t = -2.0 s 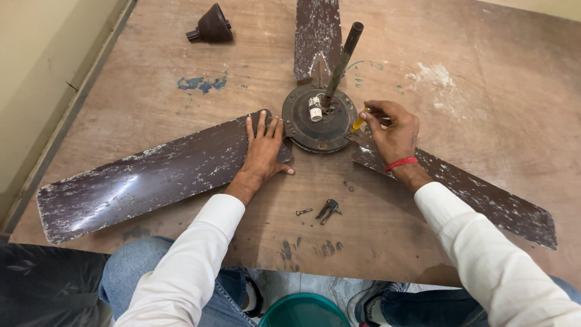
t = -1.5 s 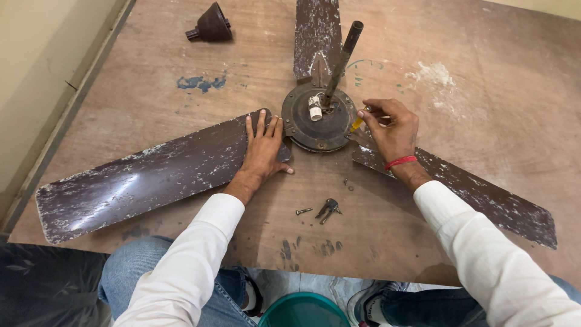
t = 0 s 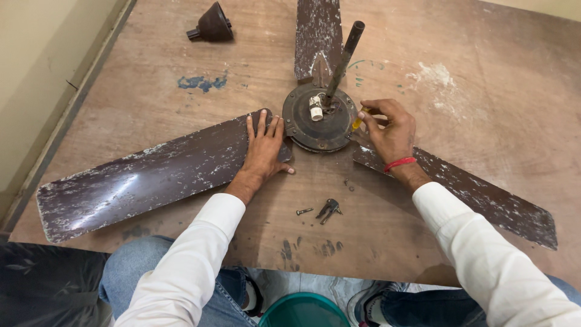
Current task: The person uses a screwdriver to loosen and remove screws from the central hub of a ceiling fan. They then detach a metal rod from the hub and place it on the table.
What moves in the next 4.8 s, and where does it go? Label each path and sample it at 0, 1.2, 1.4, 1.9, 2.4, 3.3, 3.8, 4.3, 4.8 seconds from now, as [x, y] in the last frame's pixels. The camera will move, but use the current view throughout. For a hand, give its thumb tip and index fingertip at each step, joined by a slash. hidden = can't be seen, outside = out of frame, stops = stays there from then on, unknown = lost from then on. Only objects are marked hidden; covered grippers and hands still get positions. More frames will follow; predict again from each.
left hand: [291, 175]/[280, 118] [291, 175]/[280, 118] [291, 175]/[279, 118] [295, 174]/[278, 119] [303, 163]/[276, 115] [302, 150]/[276, 113] [299, 170]/[284, 115] unknown

